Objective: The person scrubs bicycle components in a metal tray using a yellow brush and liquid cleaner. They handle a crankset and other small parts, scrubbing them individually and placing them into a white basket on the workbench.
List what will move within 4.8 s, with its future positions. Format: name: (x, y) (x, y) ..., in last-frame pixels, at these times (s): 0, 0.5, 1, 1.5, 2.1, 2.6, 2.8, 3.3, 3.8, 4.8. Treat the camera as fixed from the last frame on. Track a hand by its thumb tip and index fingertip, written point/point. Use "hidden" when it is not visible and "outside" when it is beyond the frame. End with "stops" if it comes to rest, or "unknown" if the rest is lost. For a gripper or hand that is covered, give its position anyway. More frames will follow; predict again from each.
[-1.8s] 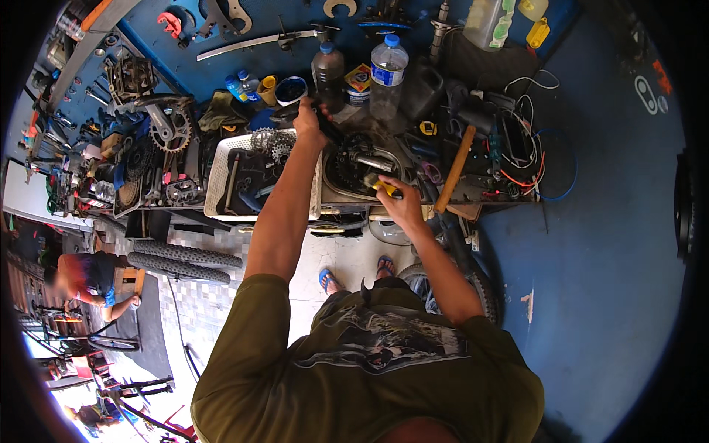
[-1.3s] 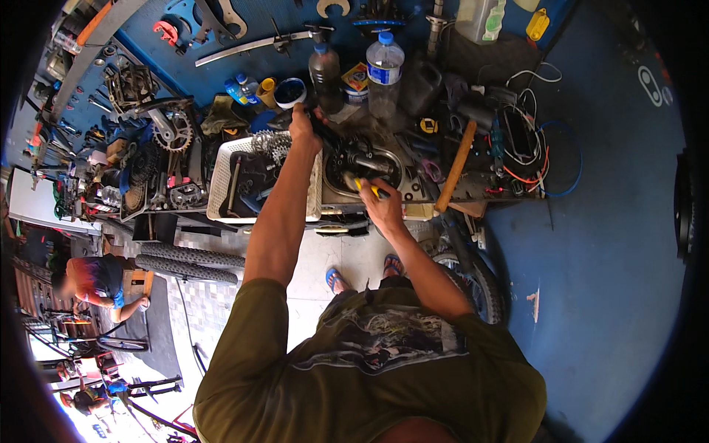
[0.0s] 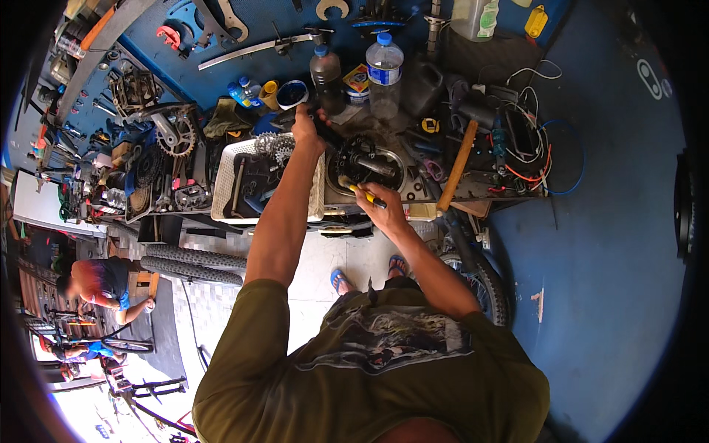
black crankset with chainring and pedal: (343, 151) (346, 150) (344, 149) (346, 147) (343, 150) (343, 147) (340, 147) (345, 148) (351, 145) (356, 110)
yellow-handled brush: (359, 192) (398, 173) (376, 149) (396, 165) (392, 169) (381, 158) (382, 164) (385, 160) (381, 165) (378, 174)
left hand: (305, 102)/(316, 105) (308, 102)/(317, 106) (317, 97)/(327, 102) (312, 100)/(324, 105) (307, 104)/(319, 111) (313, 103)/(323, 108) (309, 102)/(320, 108) (318, 99)/(328, 102) (329, 96)/(336, 98) (376, 124)/(378, 128)
right hand: (358, 194)/(363, 189) (391, 175)/(394, 167) (366, 160)/(367, 148) (393, 163)/(395, 163) (392, 165)/(392, 165) (378, 159)/(379, 162) (383, 159)/(382, 164) (378, 164)/(378, 155) (372, 173)/(373, 165) (363, 180)/(369, 173)

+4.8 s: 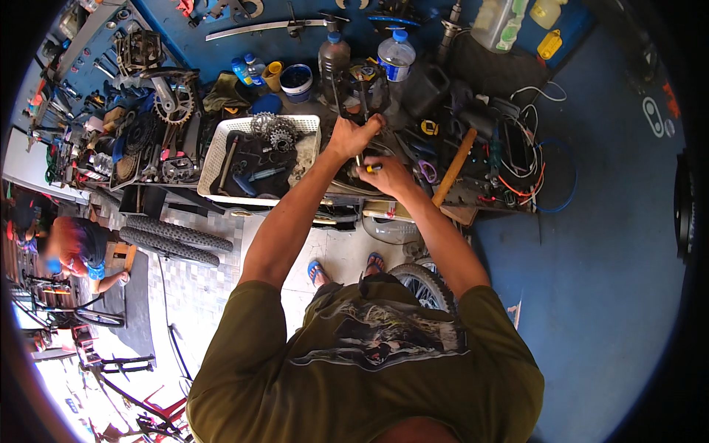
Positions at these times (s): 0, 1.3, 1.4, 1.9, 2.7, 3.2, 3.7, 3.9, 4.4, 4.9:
black crankset with chainring and pedal: (359, 102) (347, 99) (350, 100) (350, 101) (291, 152) (331, 159) (331, 151) (335, 154) (331, 164) (316, 156)
yellow-handled brush: (371, 168) (374, 172) (378, 178) (388, 167) (384, 168) (383, 152) (396, 146) (398, 161) (397, 164) (405, 161)
left hand: (377, 118)/(378, 123) (380, 108)/(375, 115) (378, 107)/(377, 115) (363, 118)/(366, 116) (314, 174)/(319, 160) (299, 191)/(303, 181) (295, 173)/(296, 157) (294, 165)/(294, 150) (282, 137)/(293, 135) (265, 109)/(279, 111)
right hand: (356, 172)/(362, 167) (362, 175)/(364, 167) (366, 176)/(368, 169) (375, 165)/(377, 161) (373, 160)/(377, 168) (367, 151)/(368, 161) (384, 149)/(387, 150) (387, 162)/(389, 159) (387, 168)/(387, 161) (393, 161)/(396, 155)

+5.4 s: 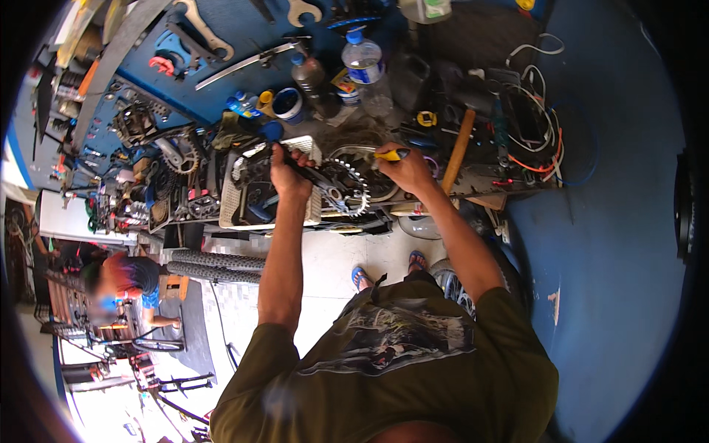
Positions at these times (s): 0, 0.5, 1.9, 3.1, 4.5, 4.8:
black crankset with chainring and pedal: (322, 184) (326, 186) (320, 186) (297, 178) stops
left hand: (272, 144)/(284, 150) (279, 144)/(290, 149) (262, 148)/(280, 150) (253, 161)/(262, 161) (266, 175)/(271, 171) (271, 174)/(273, 172)
right hand: (377, 162)/(378, 155) (379, 168)/(379, 161) (377, 163)/(375, 153) (381, 171)/(391, 161) (377, 158)/(378, 166) (377, 159)/(378, 165)

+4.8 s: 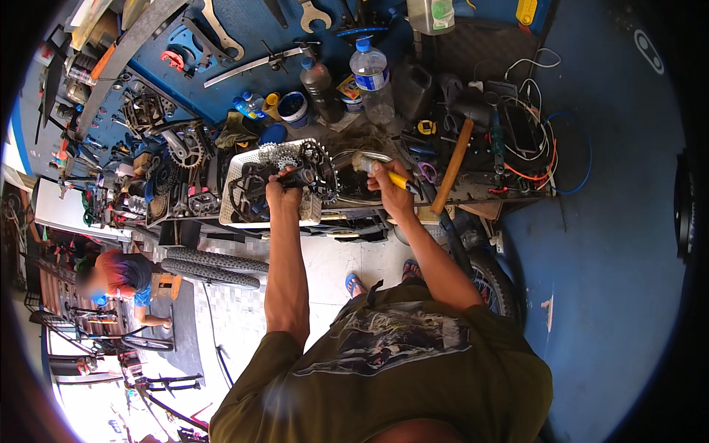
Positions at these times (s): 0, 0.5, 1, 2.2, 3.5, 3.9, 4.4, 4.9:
black crankset with chainring and pedal: (302, 177) (297, 191) (309, 190) (317, 189) (229, 218) (145, 207) (190, 167) (204, 159)
yellow-handled brush: (385, 173) (390, 180) (382, 176) (380, 168) (424, 180) (396, 165) (398, 185) (393, 196)
left hand: (272, 174)/(274, 172) (253, 167)/(266, 164) (252, 160)/(266, 155) (263, 147)/(280, 145) (167, 216)/(181, 203) (102, 203)/(114, 195) (162, 149)/(175, 146) (187, 136)/(190, 146)
right hand: (378, 163)/(378, 169) (374, 179)/(377, 175) (367, 169)/(366, 175) (360, 167)/(367, 172) (413, 176)/(418, 183) (385, 159)/(390, 166) (387, 177)/(394, 184) (382, 186)/(386, 193)

